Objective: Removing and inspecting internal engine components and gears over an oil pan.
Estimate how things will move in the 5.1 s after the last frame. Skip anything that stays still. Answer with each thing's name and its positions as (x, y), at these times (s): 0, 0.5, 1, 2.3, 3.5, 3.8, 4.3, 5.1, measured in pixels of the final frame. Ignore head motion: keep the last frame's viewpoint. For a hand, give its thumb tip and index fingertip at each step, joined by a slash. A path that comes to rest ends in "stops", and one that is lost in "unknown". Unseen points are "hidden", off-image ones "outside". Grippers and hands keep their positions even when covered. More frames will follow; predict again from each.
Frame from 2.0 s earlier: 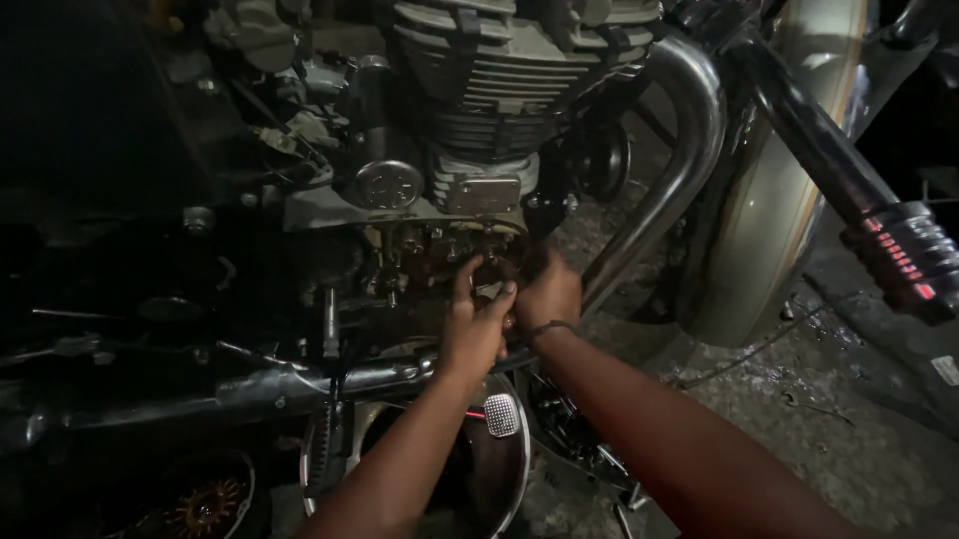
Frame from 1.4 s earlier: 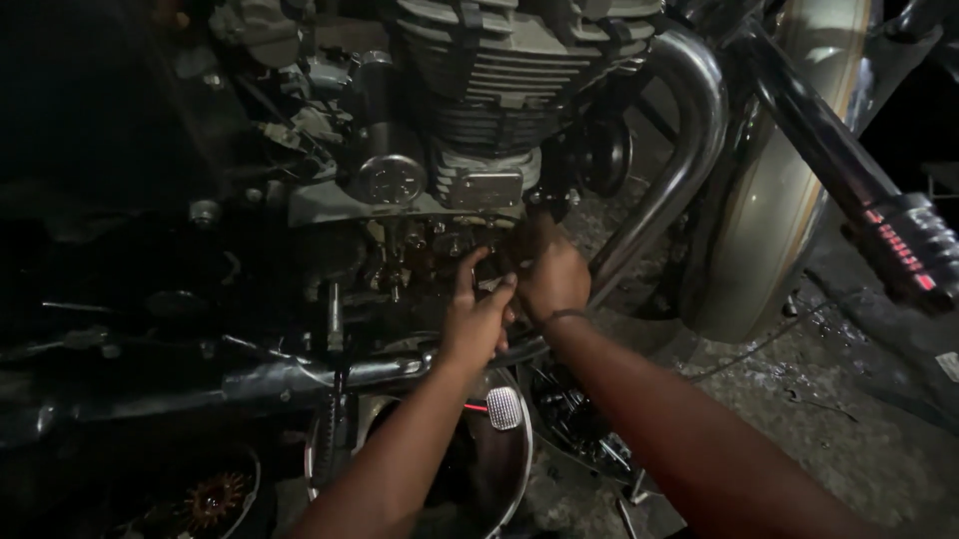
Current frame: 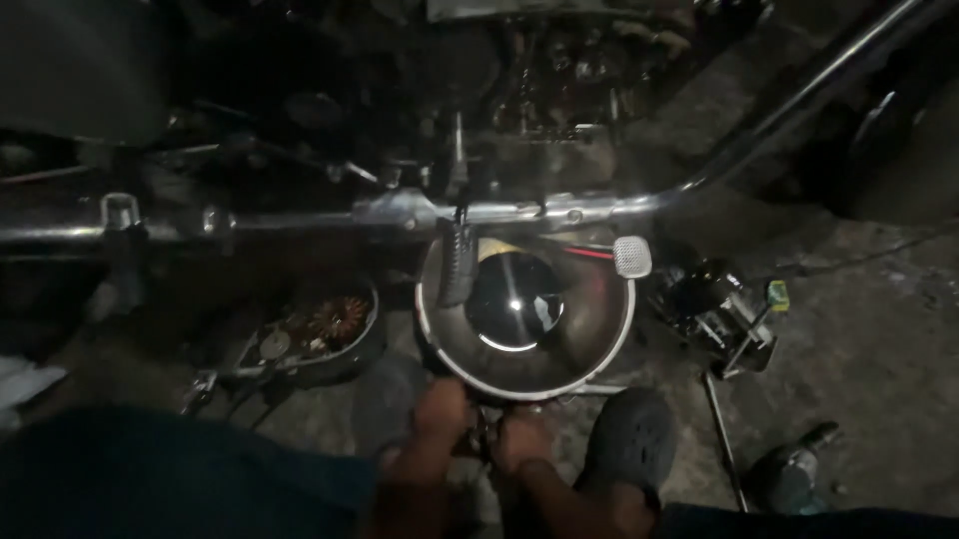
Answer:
left hand: (461, 406)/(457, 399) (471, 406)/(464, 406) (485, 393)/(496, 399) (482, 402)/(494, 410) (498, 406)/(500, 407) (486, 408)/(482, 405) (466, 426)/(464, 408) (489, 429)/(485, 418)
right hand: (499, 434)/(510, 423) (510, 395)/(506, 399) (528, 382)/(485, 397) (471, 445)/(466, 428) (517, 417)/(505, 420) (521, 424)/(528, 419) (515, 423)/(519, 409) (527, 432)/(548, 406)

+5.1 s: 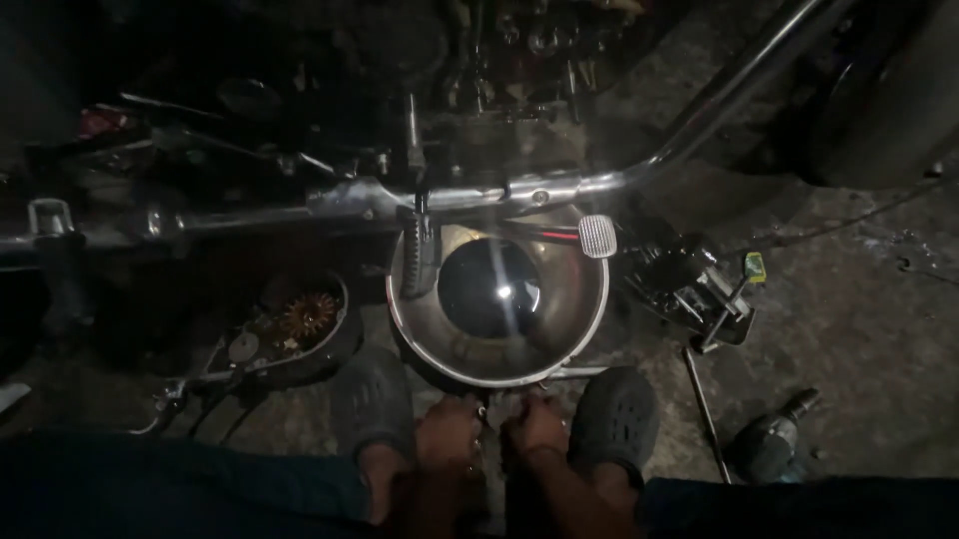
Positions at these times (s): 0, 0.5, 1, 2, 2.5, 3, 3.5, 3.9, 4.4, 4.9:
triangular metal plate with holes: hidden hidden hidden (606, 214) (600, 173) (619, 161) (623, 270) (575, 210) (567, 234) (590, 222)
left hand: (472, 423)/(468, 412) (479, 416)/(481, 400) (469, 448)/(469, 431) (577, 217)/(562, 193) (576, 192)/(579, 179) (558, 136)/(559, 158) (542, 282)/(608, 264) (562, 152)/(550, 167) (569, 180)/(558, 194) (550, 170)/(550, 195)
right hand: (511, 424)/(532, 396) (535, 393)/(542, 397) (511, 461)/(517, 439) (676, 199)/(642, 239) (644, 200)/(624, 192) (696, 162)/(675, 158) (685, 251)/(656, 246) (680, 157)/(617, 231) (622, 225)/(606, 206) (644, 211)/(632, 211)

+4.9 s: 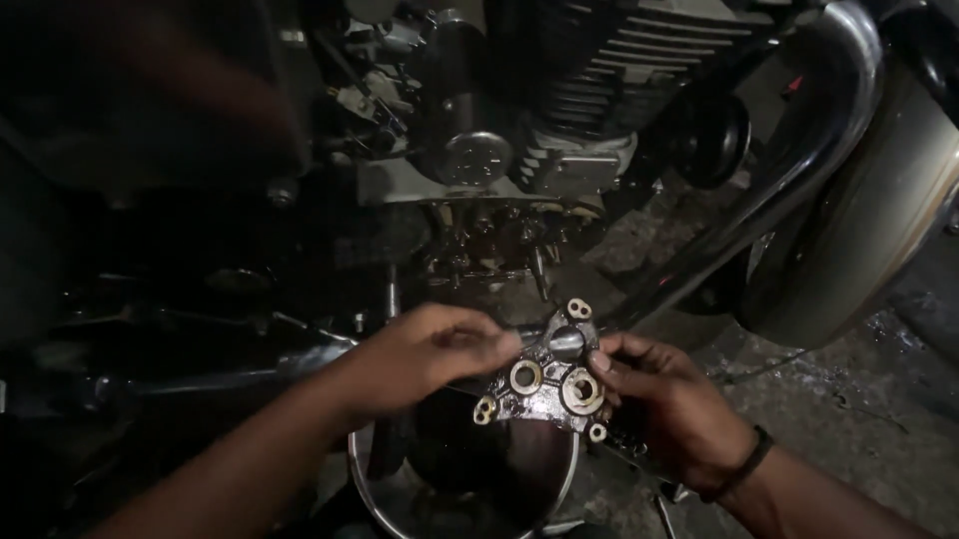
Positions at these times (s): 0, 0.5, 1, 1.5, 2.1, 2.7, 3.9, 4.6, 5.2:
triangular metal plate with holes: (550, 377) (544, 335) (529, 370) (539, 327) (552, 351) (552, 353) (549, 360) (546, 367) (556, 367)
left hand: (512, 348)/(513, 355) (505, 348)/(502, 345) (496, 331)/(494, 345) (485, 323)/(479, 374) (514, 345)/(511, 341) (522, 374)/(513, 362) (525, 390)/(519, 381) (516, 387)/(501, 336) (496, 378)/(498, 343)
right hand: (594, 360)/(584, 358) (589, 350)/(584, 348) (565, 403)/(567, 333) (600, 362)/(594, 350) (613, 334)/(596, 354) (610, 345)/(589, 334) (610, 352)/(594, 316) (607, 411)/(586, 382) (587, 422)/(585, 412)

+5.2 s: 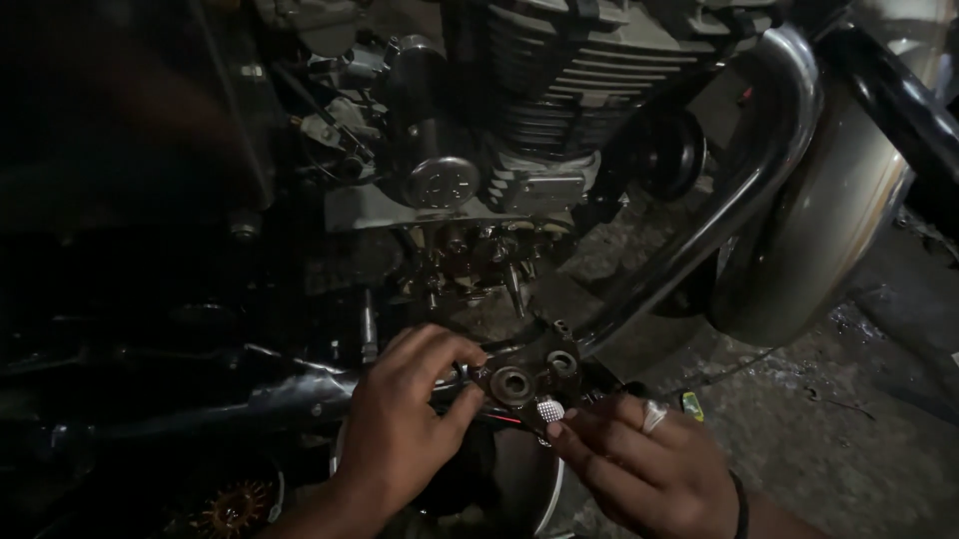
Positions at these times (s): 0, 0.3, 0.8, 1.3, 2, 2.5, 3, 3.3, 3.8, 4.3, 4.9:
triangular metal plate with holes: (533, 382) (522, 379) (534, 346) (545, 351) (540, 359) (541, 356) (531, 365) (521, 360) (538, 341) (532, 316) (523, 279)
left hand: (476, 396)/(477, 360) (491, 392)/(483, 367) (503, 373)/(490, 364) (512, 380)/(502, 374) (502, 387)/(500, 374) (501, 381)/(498, 371) (508, 367)/(496, 356) (532, 369)/(517, 350) (517, 362)/(497, 340) (509, 328)/(505, 303) (495, 286)/(491, 264)
right hand: (564, 435)/(562, 425) (574, 405)/(560, 374) (582, 347)/(569, 328) (575, 360)/(569, 349) (575, 367)/(570, 356) (579, 370)/(567, 354) (566, 374)/(569, 313) (529, 395)/(526, 364) (563, 348)/(564, 332) (560, 328)/(561, 298) (562, 291)/(552, 270)

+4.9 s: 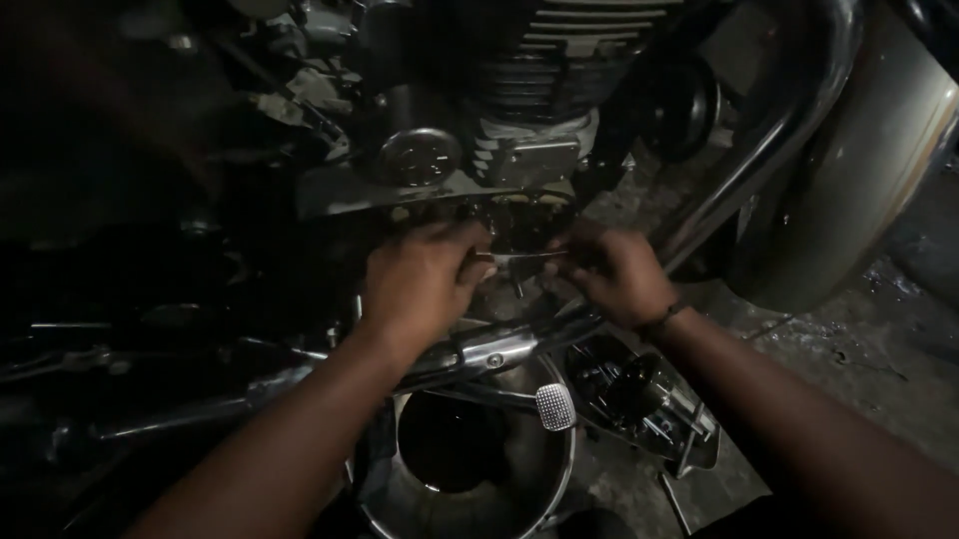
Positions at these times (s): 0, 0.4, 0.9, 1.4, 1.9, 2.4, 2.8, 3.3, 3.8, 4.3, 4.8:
triangular metal plate with holes: (520, 262) (524, 246) (518, 246) (522, 237) (519, 233) (518, 235) (519, 234) (511, 238) (516, 233) (519, 238) (524, 239)
left hand: (489, 272)/(483, 248) (472, 271)/(460, 246) (490, 256)/(469, 239) (489, 251)/(473, 238) (488, 248)/(473, 245) (483, 247)/(472, 245) (478, 247)/(467, 245) (470, 251)/(462, 244) (482, 269)/(473, 265) (490, 246)/(472, 255) (498, 252)/(465, 250)
right hand: (565, 271)/(552, 248) (559, 254)/(561, 230) (557, 252)/(562, 223) (549, 247)/(565, 224) (542, 241)/(549, 241) (550, 239)/(552, 237) (546, 241)/(552, 239) (534, 248)/(539, 231) (545, 255)/(549, 244) (538, 242)/(550, 235) (544, 246)/(562, 244)

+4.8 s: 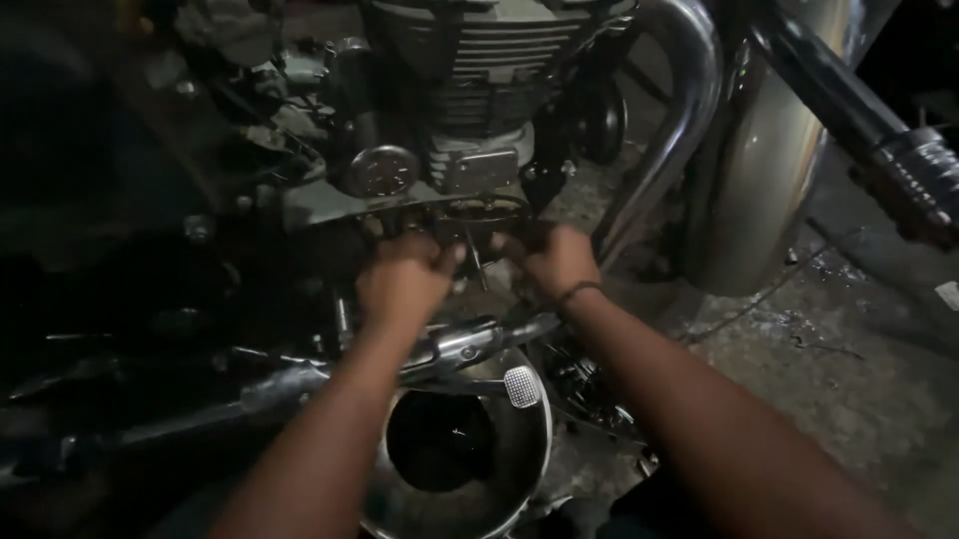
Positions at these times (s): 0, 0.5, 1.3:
triangular metal plate with holes: (479, 234) (456, 223) hidden
left hand: (462, 249)/(434, 250) (420, 437)/(402, 404) (467, 501)/(490, 470)
right hand: (503, 244)/(521, 244) outside (728, 460)/(709, 449)

